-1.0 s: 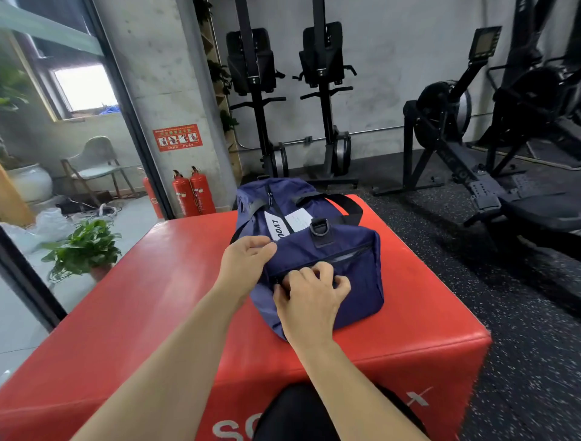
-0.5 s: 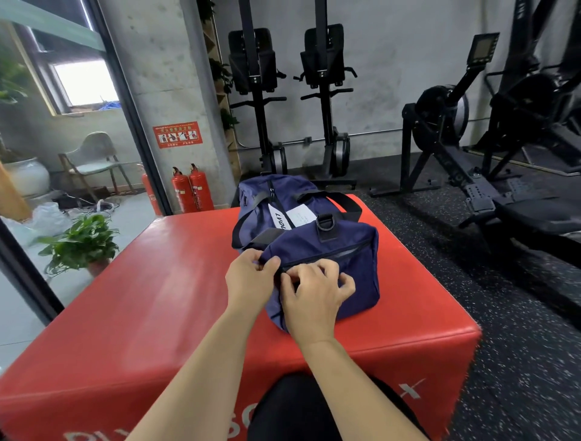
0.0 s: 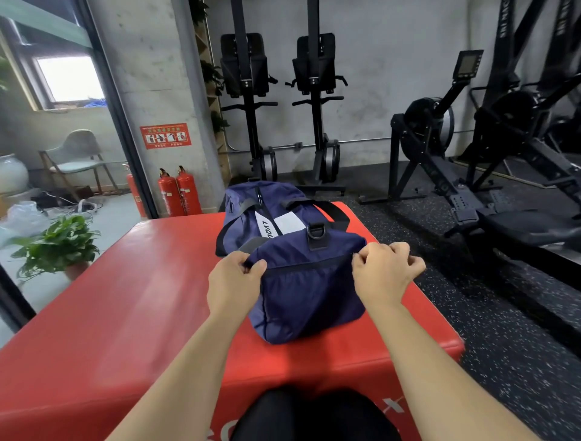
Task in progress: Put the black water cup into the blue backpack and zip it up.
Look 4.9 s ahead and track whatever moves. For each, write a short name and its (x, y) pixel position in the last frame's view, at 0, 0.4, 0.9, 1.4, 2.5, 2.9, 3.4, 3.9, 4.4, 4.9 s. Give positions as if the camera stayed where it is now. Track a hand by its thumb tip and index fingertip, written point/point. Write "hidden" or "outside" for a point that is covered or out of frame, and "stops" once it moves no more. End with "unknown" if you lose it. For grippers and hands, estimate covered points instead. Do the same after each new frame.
navy blue duffel bag: (290, 253) (283, 253) (284, 255) (275, 253) (243, 268) (246, 266) (247, 267) (246, 269) (244, 271) (250, 272)
left hand: (260, 259)/(253, 267) (265, 260)/(251, 270) (241, 225)/(258, 217) (219, 221)/(216, 222) (180, 272)/(173, 257) (167, 242)/(142, 254) (173, 247)/(149, 260) (155, 268)/(133, 266) (150, 264)/(139, 261) (189, 239)/(178, 234)
right hand: (360, 254)/(361, 258) (304, 254)/(296, 221) (311, 249)/(304, 244) (339, 221)/(328, 214) (310, 220)/(308, 227) (331, 209)/(330, 208) (150, 286)/(174, 288) (167, 272)/(172, 279) (256, 258)/(259, 266) (316, 205)/(317, 192)

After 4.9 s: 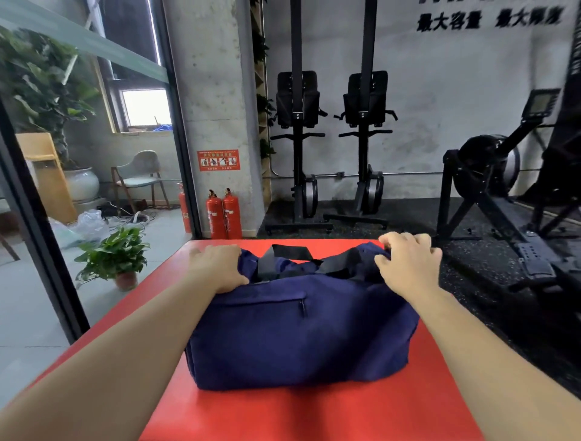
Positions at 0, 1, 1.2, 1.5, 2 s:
navy blue duffel bag: (304, 318) (297, 314) (295, 307) (295, 308) (301, 311)
left hand: (244, 273)/(235, 267) (208, 230)/(206, 243) (208, 223)/(204, 238) (210, 227)/(211, 236) (249, 283)/(240, 281)
right hand: (382, 252)/(382, 237) (391, 265)/(386, 260) (400, 242)/(395, 240) (395, 243)/(390, 242) (362, 282)/(358, 279)

